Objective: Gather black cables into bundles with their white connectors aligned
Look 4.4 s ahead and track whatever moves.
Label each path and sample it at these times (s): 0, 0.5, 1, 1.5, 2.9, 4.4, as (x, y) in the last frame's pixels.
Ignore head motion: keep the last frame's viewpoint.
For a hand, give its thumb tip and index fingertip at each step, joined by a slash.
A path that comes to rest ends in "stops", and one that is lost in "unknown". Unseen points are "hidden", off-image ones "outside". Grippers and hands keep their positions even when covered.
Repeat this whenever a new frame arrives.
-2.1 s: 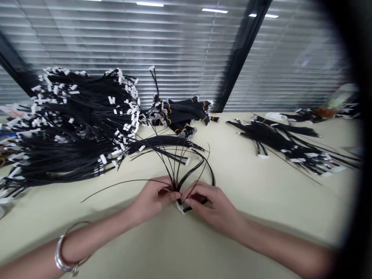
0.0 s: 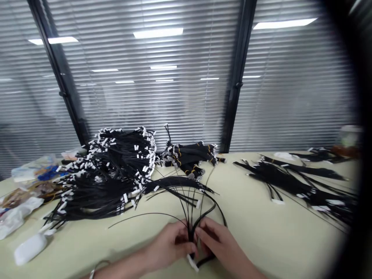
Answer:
black cable bundle with white connector: (191, 239) (189, 238) (184, 230) (179, 221) (181, 227) (180, 228)
single thin black wire: (202, 203) (204, 190) hidden hidden hidden hidden
single thin black wire: hidden hidden hidden hidden (205, 208) (221, 212)
left hand: (201, 251)/(197, 242) (201, 257)/(197, 252) (189, 233)/(190, 230) (185, 218)/(184, 224) (188, 224)/(188, 227) (187, 226)/(188, 234)
right hand: (196, 227)/(202, 240) (198, 219)/(206, 237) (199, 232)/(205, 249) (204, 242)/(195, 242) (209, 187)/(207, 188) (193, 235)/(190, 239)

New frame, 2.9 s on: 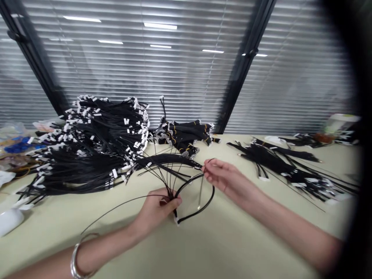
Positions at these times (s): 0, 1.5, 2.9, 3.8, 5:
single thin black wire: (201, 184) (217, 189) (216, 195) hidden hidden
left hand: (182, 199)/(181, 202) (181, 201)/(181, 207) (180, 202)/(180, 211) (183, 202)/(183, 212) (179, 197)/(176, 204)
right hand: (208, 164)/(205, 165) (186, 209)/(183, 212) (187, 215)/(183, 216) (184, 218)/(180, 222) (209, 173)/(202, 170)

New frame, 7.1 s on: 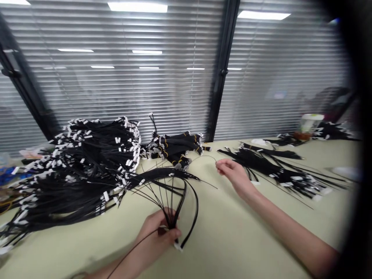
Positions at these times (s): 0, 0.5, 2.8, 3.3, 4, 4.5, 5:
single thin black wire: (202, 157) (199, 201) hidden (152, 199) (139, 207) outside (134, 260)
left hand: (179, 229)/(178, 222) (177, 220)/(177, 224) (177, 216)/(175, 217) (179, 220)/(177, 224) (176, 221)/(177, 223) stops
right hand: (217, 167)/(216, 167) (182, 230)/(181, 231) (182, 234)/(182, 234) (181, 232)/(184, 239) (181, 236)/(184, 241) (181, 235)/(180, 241) (182, 238)/(187, 243)

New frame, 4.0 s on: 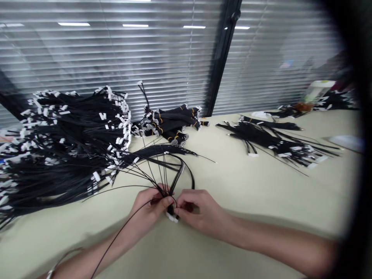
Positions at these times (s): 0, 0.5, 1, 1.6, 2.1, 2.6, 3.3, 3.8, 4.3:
single thin black wire: (131, 186) (166, 253) (130, 237) (111, 216) (108, 228) (112, 227) hidden hidden hidden
right hand: (178, 210)/(181, 215) (179, 209)/(177, 214) (179, 211)/(184, 216) (179, 212)/(185, 218) (180, 211)/(184, 219) (181, 210)/(187, 215) (192, 200)/(182, 201) unknown

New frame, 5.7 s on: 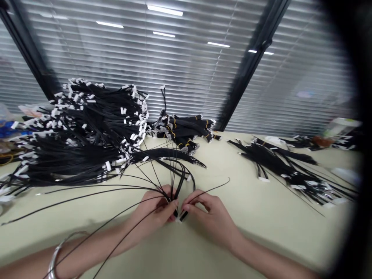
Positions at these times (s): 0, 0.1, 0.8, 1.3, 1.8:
single thin black wire: (208, 191) (210, 191) (213, 196) (198, 176) (194, 176)
right hand: (185, 205)/(184, 209) (184, 206)/(183, 210) (183, 209)/(182, 214) (185, 208)/(181, 214) (184, 212)/(187, 219)

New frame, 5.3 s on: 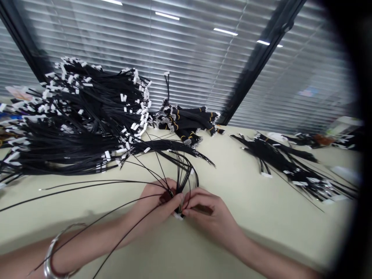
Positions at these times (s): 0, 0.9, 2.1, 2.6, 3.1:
single thin black wire: (189, 182) (169, 183) (165, 249) (187, 247) (169, 250)

